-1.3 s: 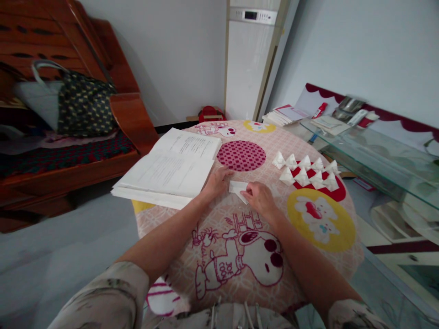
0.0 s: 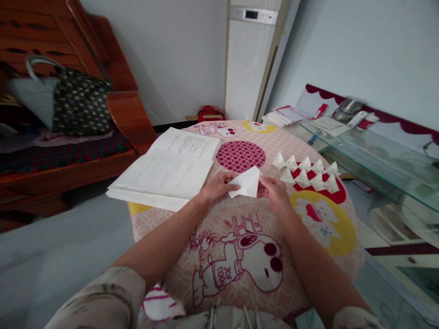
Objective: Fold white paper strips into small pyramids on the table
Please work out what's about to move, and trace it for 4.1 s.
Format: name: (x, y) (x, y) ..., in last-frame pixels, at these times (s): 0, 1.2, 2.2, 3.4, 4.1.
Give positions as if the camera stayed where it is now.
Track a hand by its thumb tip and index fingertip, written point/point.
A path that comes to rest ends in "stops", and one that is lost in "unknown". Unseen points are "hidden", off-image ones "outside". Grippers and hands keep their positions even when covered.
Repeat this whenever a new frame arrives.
white folded paper: (246, 183) (245, 194) (245, 198) stops
left hand: (243, 189)/(242, 183) (230, 192)/(242, 186) (233, 198)/(238, 198) (234, 199)/(239, 199) (238, 203)/(242, 200)
right hand: (258, 178)/(257, 183) (259, 190)/(259, 193) (252, 195)/(252, 204) (254, 194)/(246, 192) (250, 190)/(248, 193)

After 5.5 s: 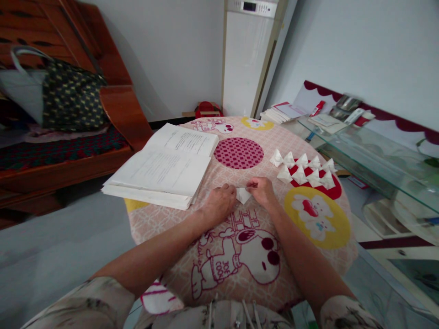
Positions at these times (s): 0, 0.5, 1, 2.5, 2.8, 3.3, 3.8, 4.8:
left hand: (231, 198)/(233, 198) (234, 186)/(230, 186) (235, 194)/(236, 192) (230, 193)/(228, 195) (234, 194)/(236, 187) (243, 205)/(244, 189) (240, 195)/(243, 186) (238, 192)/(238, 192)
right hand: (247, 189)/(245, 189) (247, 190)/(243, 188) (245, 192)/(240, 191) (258, 194)/(259, 195) (259, 191)/(263, 192) (249, 195)/(249, 191) (249, 193)/(249, 192) (248, 196)/(243, 197)

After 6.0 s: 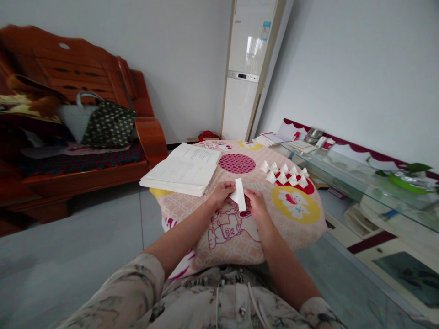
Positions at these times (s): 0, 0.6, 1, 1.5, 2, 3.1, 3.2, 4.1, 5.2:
white folded paper: (239, 195) (238, 193) (246, 183) (244, 193) (241, 195) (243, 191) stops
left hand: (239, 189)/(237, 188) (238, 185)/(240, 182) (236, 177)/(240, 174) (245, 190)/(247, 189) (244, 189)/(240, 192) (247, 195)/(244, 190) (247, 195)/(245, 190) (240, 190)/(241, 190) (241, 187)/(242, 185)
right hand: (243, 190)/(242, 194) (243, 191)/(241, 193) (250, 185)/(251, 186) (248, 192)/(245, 192) (246, 193)/(245, 194) (248, 190)/(247, 190) (249, 190)/(247, 190) (244, 188)/(246, 192) (244, 186)/(244, 191)

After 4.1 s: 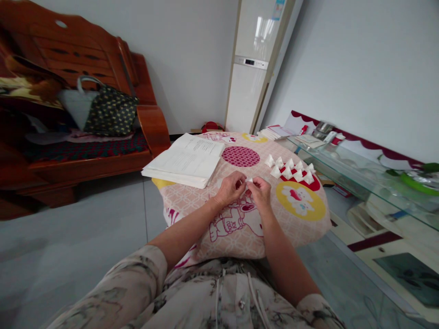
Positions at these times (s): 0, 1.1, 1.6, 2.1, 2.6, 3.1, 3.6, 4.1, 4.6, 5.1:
left hand: (244, 184)/(245, 183) (245, 181)/(246, 179) (247, 179)/(242, 184) (247, 179)/(241, 185) (245, 178)/(240, 184) (244, 178)/(241, 183) (241, 180)/(246, 170) (242, 175)/(246, 165) (244, 182)/(251, 170) (250, 189)/(245, 182)
right hand: (247, 182)/(250, 187) (248, 180)/(247, 185) (253, 177)/(251, 183) (248, 181)/(248, 186) (256, 179)/(254, 185) (249, 183)/(250, 178) (256, 179)/(258, 178) (251, 179)/(249, 174) (248, 183)/(248, 183) (250, 182)/(250, 184)

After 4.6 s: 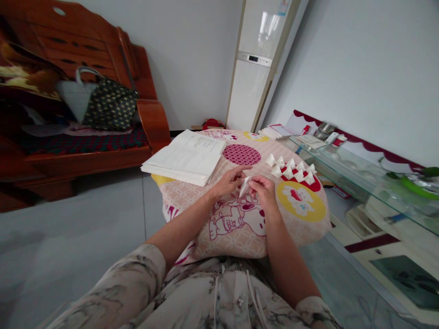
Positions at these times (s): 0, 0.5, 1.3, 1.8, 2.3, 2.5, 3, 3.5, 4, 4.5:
left hand: (245, 181)/(252, 169) (251, 189)/(246, 181) (248, 184)/(244, 184) (250, 183)/(245, 185) (246, 177)/(248, 177) (247, 178)/(248, 177) (249, 179)/(244, 183) (249, 179)/(242, 184) (237, 167)/(236, 170) (243, 173)/(241, 179)
right hand: (249, 182)/(248, 182) (251, 181)/(251, 183) (248, 181)/(250, 185) (247, 181)/(248, 185) (246, 185)/(249, 187) (248, 183)/(249, 186) (254, 176)/(251, 185) (247, 182)/(247, 184) (247, 183)/(247, 183) (240, 188)/(239, 189)

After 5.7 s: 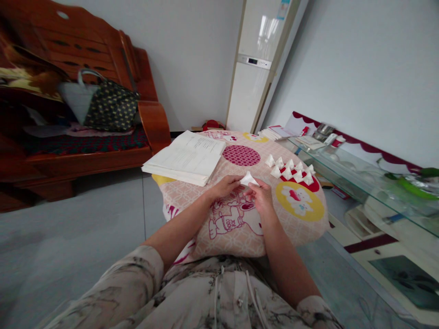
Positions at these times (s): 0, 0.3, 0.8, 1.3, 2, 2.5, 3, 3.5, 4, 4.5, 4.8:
white folded paper: (248, 179) (248, 180) (250, 180) (248, 182) (252, 179) (254, 181) (250, 182) (248, 184) (239, 193) stops
left hand: (243, 185)/(248, 184) (245, 185)/(245, 188) (247, 185)/(243, 190) (245, 189)/(241, 193) (243, 185)/(240, 191) (246, 186)/(244, 191) (247, 188)/(244, 191) (247, 183)/(242, 187) stops
right hand: (248, 183)/(248, 178) (247, 183)/(245, 178) (250, 179)/(249, 176) (251, 179)/(249, 178) (256, 180)/(256, 181) (259, 179)/(257, 180) (253, 179)/(250, 184) (252, 181)/(252, 187) (242, 187)/(245, 195) (245, 185)/(246, 191) (245, 185)/(246, 191)

